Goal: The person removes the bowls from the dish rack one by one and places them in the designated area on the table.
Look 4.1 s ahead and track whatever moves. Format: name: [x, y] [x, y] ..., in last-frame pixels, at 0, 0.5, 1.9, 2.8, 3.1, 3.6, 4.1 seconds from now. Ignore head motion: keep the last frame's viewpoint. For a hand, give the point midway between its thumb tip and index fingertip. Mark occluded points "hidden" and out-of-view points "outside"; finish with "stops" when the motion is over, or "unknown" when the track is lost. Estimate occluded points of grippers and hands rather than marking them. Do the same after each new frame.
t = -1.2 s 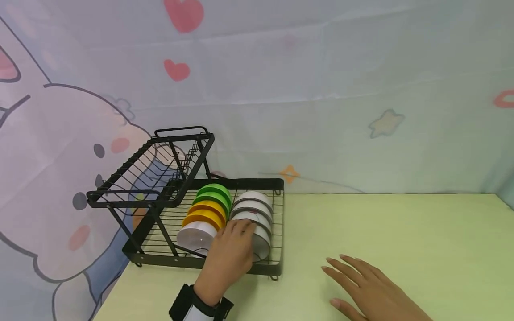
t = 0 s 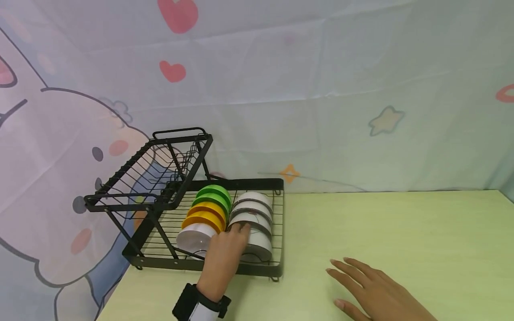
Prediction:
large white bowl with dark rim: [253, 244] [253, 245] [307, 257] [326, 288] [329, 295] [331, 295] [330, 305]
left hand: [249, 228] [254, 228] [287, 245] [310, 259] [312, 258] [309, 257] [299, 246]
right hand: [332, 275] [331, 276] [332, 264] [344, 262] [343, 264] [347, 273] [350, 289]

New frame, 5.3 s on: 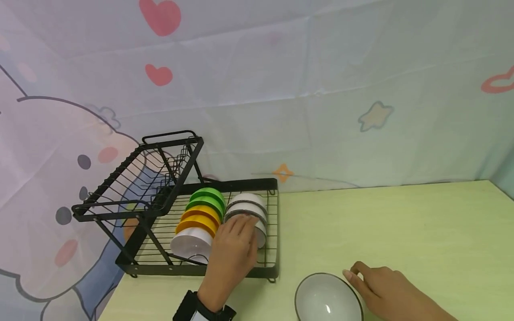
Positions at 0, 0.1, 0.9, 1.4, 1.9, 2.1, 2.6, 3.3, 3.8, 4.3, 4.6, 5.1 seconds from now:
left hand: [263, 221] [258, 219] [251, 218] [252, 218] [252, 221] [251, 223] [251, 224] [248, 221] [247, 222] [249, 222] stops
right hand: [347, 271] [347, 270] [351, 259] stops

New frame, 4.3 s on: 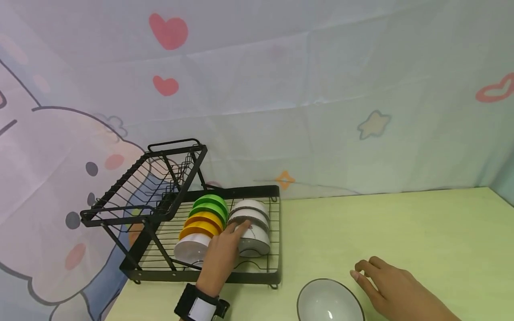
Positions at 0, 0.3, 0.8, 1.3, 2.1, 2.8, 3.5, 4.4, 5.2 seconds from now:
large white bowl with dark rim: [251, 241] [251, 241] [251, 240] [250, 236] [254, 237] [258, 241] [264, 245] [277, 253] [288, 261]
left hand: [251, 227] [252, 228] [254, 229] [253, 227] [253, 228] [253, 226] [257, 228] [265, 231] [275, 239]
right hand: [351, 267] [352, 266] [352, 266] [354, 264] [352, 263] [352, 264] [351, 264] [348, 263] [338, 264]

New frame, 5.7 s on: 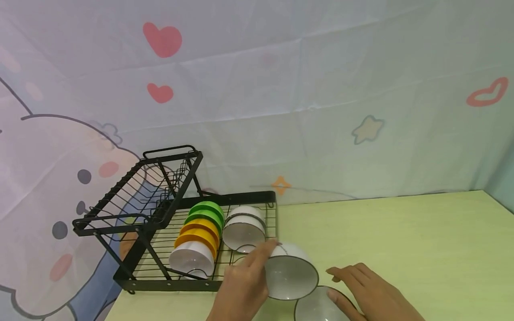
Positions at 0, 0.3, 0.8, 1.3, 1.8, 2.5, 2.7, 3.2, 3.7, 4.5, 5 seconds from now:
large white bowl with dark rim: [290, 272] [294, 274] [302, 280] [306, 284] [311, 288] [318, 293] [320, 293] [320, 295] [320, 299] [323, 306] [325, 307]
left hand: [275, 248] [279, 250] [288, 257] [292, 261] [293, 261] [299, 259] [300, 261] [298, 261] [296, 260] [295, 255] [286, 249]
right hand: [327, 273] [328, 272] [323, 276] [323, 273] [333, 269] [338, 268] [336, 266] [339, 272] [340, 278] [343, 283] [338, 281]

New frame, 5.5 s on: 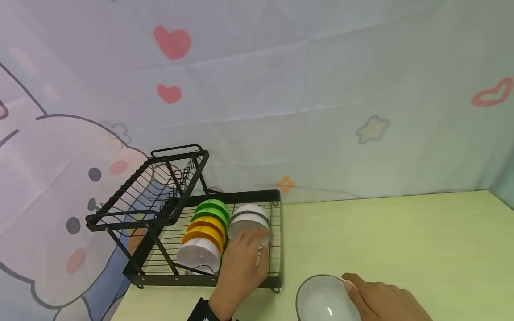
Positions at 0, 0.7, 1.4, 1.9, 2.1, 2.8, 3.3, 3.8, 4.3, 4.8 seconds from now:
small white bowl with scalloped rim: [250, 229] [250, 229] [251, 233] [254, 233] [254, 232] [255, 233] [255, 230] [257, 223] [265, 223] [274, 222]
left hand: [273, 234] [253, 219] [256, 218] [257, 217] [256, 217] [255, 218] [253, 216] [251, 211] [255, 210] [263, 210]
right hand: [342, 274] [349, 275] [361, 261] [356, 246] [359, 245] [351, 236] [351, 235] [347, 238] [344, 240] [343, 240]

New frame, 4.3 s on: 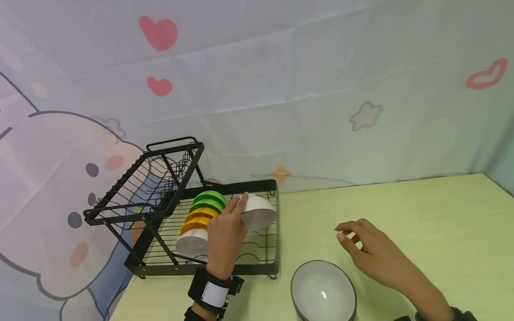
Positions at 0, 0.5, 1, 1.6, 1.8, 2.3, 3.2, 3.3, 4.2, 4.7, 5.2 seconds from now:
small white bowl with scalloped rim: [257, 214] [267, 213] [276, 217] [284, 220] [288, 222] [297, 224] [304, 226] [305, 226] [313, 218] [313, 219] [316, 222]
left hand: [250, 202] [258, 201] [265, 203] [270, 206] [273, 207] [279, 208] [290, 207] [291, 207] [292, 209] [289, 208] [287, 207]
right hand: [337, 228] [336, 228] [336, 226] [328, 218] [323, 213] [310, 213] [315, 208] [316, 206] [327, 207] [327, 212] [329, 220]

